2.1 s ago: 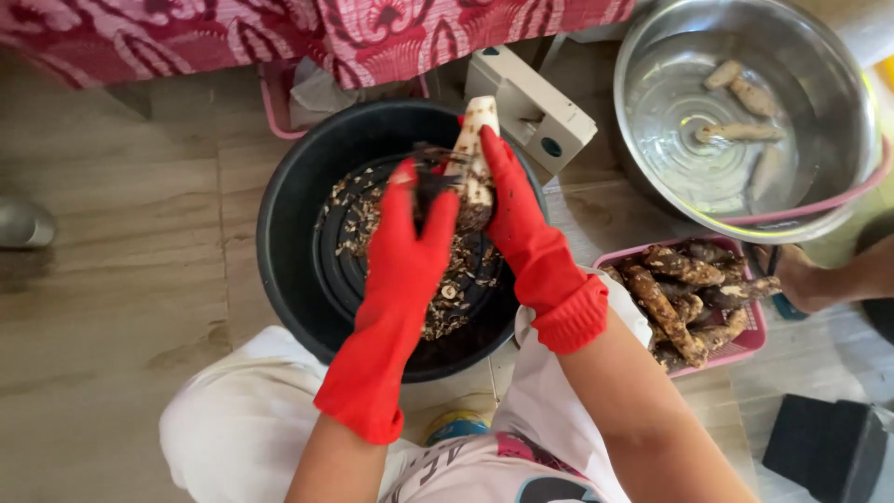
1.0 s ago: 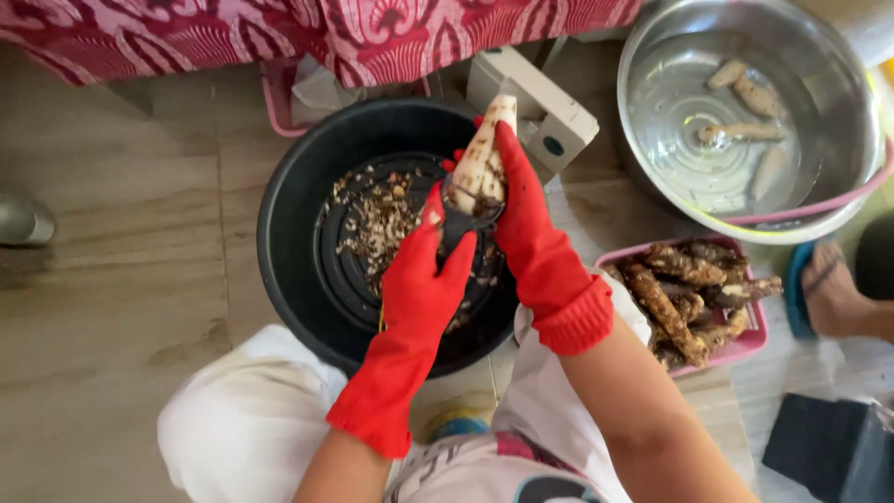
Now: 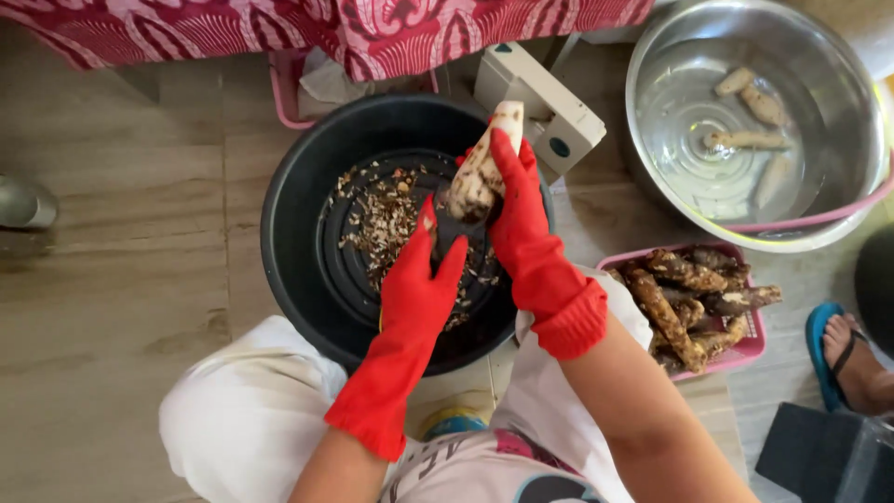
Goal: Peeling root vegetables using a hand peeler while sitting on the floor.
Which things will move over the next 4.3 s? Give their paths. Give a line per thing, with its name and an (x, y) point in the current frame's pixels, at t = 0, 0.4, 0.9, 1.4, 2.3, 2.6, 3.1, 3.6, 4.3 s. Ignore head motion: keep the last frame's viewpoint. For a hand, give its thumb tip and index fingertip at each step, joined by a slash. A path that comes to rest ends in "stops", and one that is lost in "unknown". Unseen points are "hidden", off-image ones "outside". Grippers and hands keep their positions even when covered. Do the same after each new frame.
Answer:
tapered, mostly peeled white root: (483, 165) (480, 160) (484, 161) (474, 162) (495, 160) (486, 160) (485, 156) (494, 158) (519, 159)
black hand peeler: (453, 226) (458, 213) (456, 219) (423, 202) (421, 246) (459, 216) (463, 216) (468, 210) (446, 258)
left hand: (468, 236)/(433, 194) (472, 228)/(436, 187) (473, 234)/(440, 187) (443, 216)/(414, 194) (436, 260)/(405, 226) (476, 227)/(444, 181) (480, 226)/(442, 181) (482, 224)/(450, 179) (453, 282)/(429, 243)
right hand: (505, 133)/(515, 129) (491, 137)/(499, 129) (506, 130)/(504, 132) (511, 126)/(475, 125) (533, 133)/(500, 113) (515, 137)/(488, 119) (507, 130)/(498, 121) (538, 135)/(499, 119) (572, 122)/(528, 116)

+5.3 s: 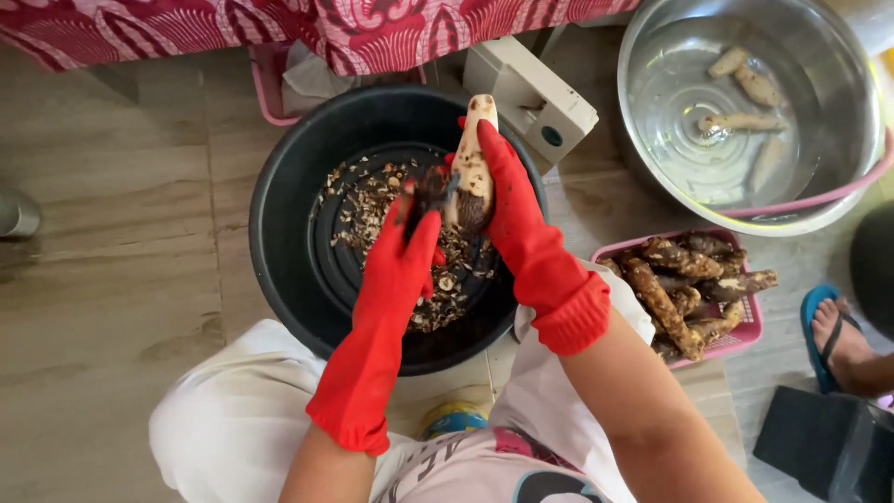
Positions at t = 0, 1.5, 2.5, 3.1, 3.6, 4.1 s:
tapered, mostly peeled white root: (474, 165) (490, 151) (493, 147) (487, 144) (480, 156) (484, 158)
black hand peeler: (429, 198) (415, 237) (459, 211) (437, 216) (451, 210) (459, 234)
left hand: (436, 216)/(415, 188) (433, 253)/(403, 221) (469, 236)/(442, 184) (450, 241)/(424, 194) (461, 232)/(434, 185) (467, 254)/(438, 212)
right hand: (488, 128)/(473, 118) (510, 108)/(521, 106) (521, 120)/(494, 106) (521, 110)/(491, 89) (509, 122)/(478, 101) (524, 115)/(490, 108)

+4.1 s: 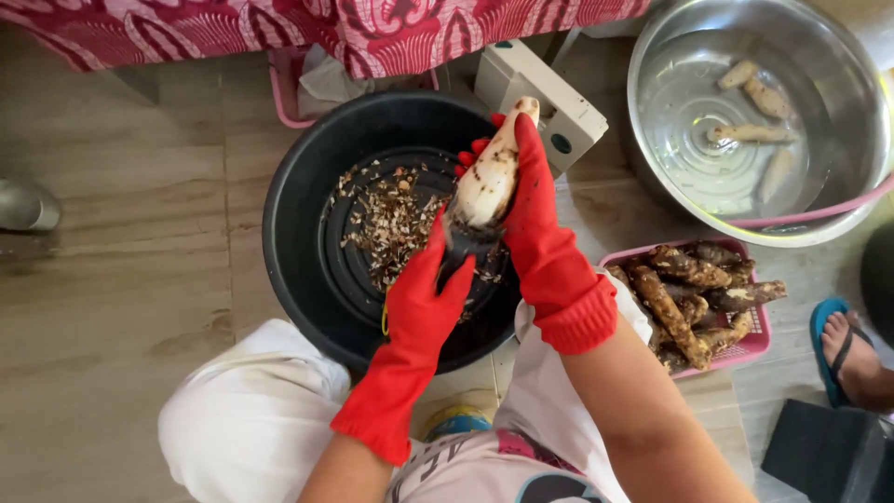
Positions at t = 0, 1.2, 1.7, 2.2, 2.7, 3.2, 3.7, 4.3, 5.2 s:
black hand peeler: (468, 240) (446, 240) (450, 258) (443, 206) (449, 237) (452, 221) (461, 200) (433, 212) (448, 231)
left hand: (475, 261)/(448, 219) (452, 257)/(428, 213) (458, 279)/(437, 245) (463, 224)/(438, 200) (459, 266)/(433, 224) (463, 236)/(436, 189) (472, 218)/(441, 169) (445, 242)/(414, 200) (458, 253)/(431, 209)
right hand: (533, 127)/(500, 119) (542, 115)/(509, 125) (555, 114)/(523, 119) (498, 134)/(463, 137) (516, 131)/(503, 120) (519, 137)/(494, 126) (515, 125)/(499, 111) (534, 112)/(527, 102) (509, 131)/(511, 118)

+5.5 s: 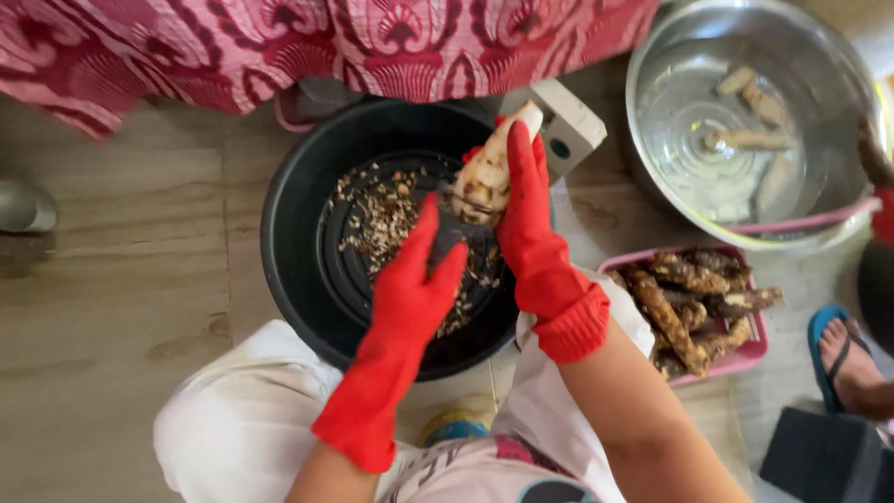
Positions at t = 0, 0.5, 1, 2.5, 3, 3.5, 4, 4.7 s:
tapered, mostly peeled white root: (490, 168) (542, 165) (518, 177) (508, 177) (521, 173) (499, 173) (486, 158) (489, 167)
black hand peeler: (457, 228) (420, 275) (435, 257) (433, 237) (449, 265) (459, 235) (465, 197) (461, 220)
left hand: (465, 254)/(438, 203) (433, 293)/(408, 259) (442, 284)/(421, 242) (442, 263)/(414, 220) (451, 295)/(434, 256) (464, 261)/(442, 213) (474, 223)/(448, 174) (471, 250)/(447, 193)
right hand: (525, 133)/(513, 122) (599, 126)/(550, 124) (565, 149)/(531, 132) (559, 144)/(524, 138) (574, 130)/(539, 115) (545, 140)/(514, 123) (506, 131)/(494, 116) (516, 133)/(508, 126)

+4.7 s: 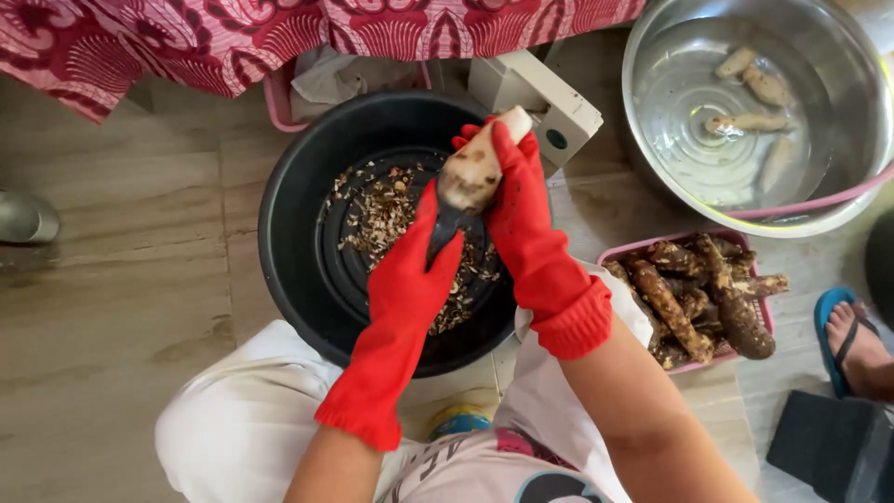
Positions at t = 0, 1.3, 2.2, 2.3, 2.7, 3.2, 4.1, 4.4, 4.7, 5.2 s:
tapered, mostly peeled white root: (479, 162) (497, 170) (480, 179) (481, 176) (477, 184) (472, 200) (492, 178) (503, 161) (505, 166) (541, 160)
black hand peeler: (451, 217) (442, 233) (446, 171) (449, 194) (441, 193) (438, 199) (416, 225) (432, 245) (439, 245) (437, 260)
left hand: (462, 246)/(437, 190) (450, 250)/(424, 201) (458, 189)/(430, 141) (460, 218)/(433, 162) (444, 226)/(423, 178) (434, 230)/(423, 187) (410, 253)/(407, 224) (431, 271)/(417, 237) (451, 267)/(424, 225) (453, 281)/(427, 247)
right hand: (505, 126)/(498, 120) (546, 127)/(513, 126) (504, 132)/(478, 123) (505, 137)/(474, 128) (500, 144)/(469, 135) (491, 151)/(434, 130) (540, 118)/(483, 121) (564, 116)/(514, 102) (565, 122)/(524, 112) (613, 124)/(572, 123)

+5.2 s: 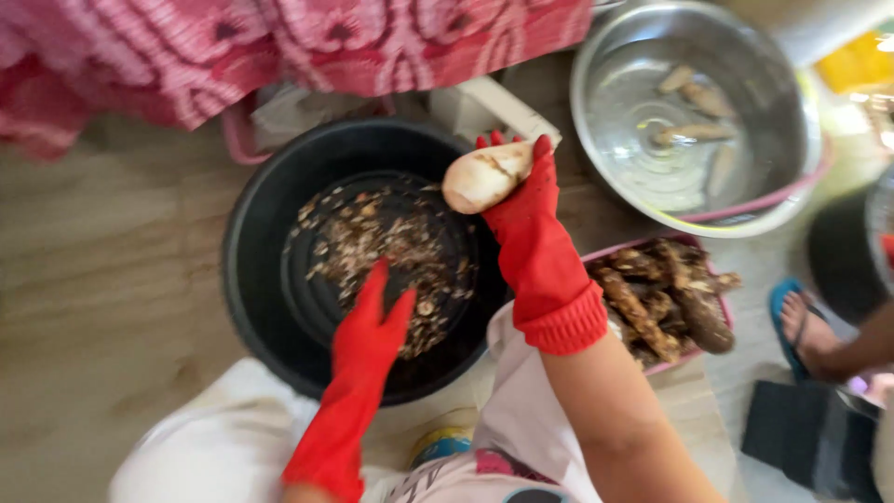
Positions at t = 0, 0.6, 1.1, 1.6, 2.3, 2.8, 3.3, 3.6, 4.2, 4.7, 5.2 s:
tapered, mostly peeled white root: (492, 175) (651, 174) (662, 183) (624, 188) (520, 203) stops
black hand peeler: (397, 279) (394, 304) (401, 326) (409, 321) (414, 302) (366, 226) (408, 284) (403, 284) (394, 285) (395, 288) (393, 268)
long brown root: (636, 313) (636, 313) (636, 313) (632, 299) (625, 261) (418, 237) (431, 296) (403, 285) (425, 295) (435, 296) (426, 288)
left hand: (414, 298)/(385, 267) (408, 327)/(388, 293) (412, 344)/(391, 317) (419, 341)/(403, 312) (423, 315)/(428, 295) (337, 244)/(355, 213) (405, 230)/(367, 261) (283, 195)/(271, 225) (382, 230)/(365, 257) (390, 236)/(354, 263) (378, 229)/(351, 249)
right hand: (553, 138)/(517, 138) (681, 201)/(651, 198) (691, 222)/(676, 222) (633, 327)/(643, 303) (634, 260)/(617, 259) (438, 189)/(434, 215) (435, 237)/(423, 272) (438, 247)/(418, 276) (436, 247)/(426, 288) (444, 246)/(433, 292) (448, 238)/(433, 290)

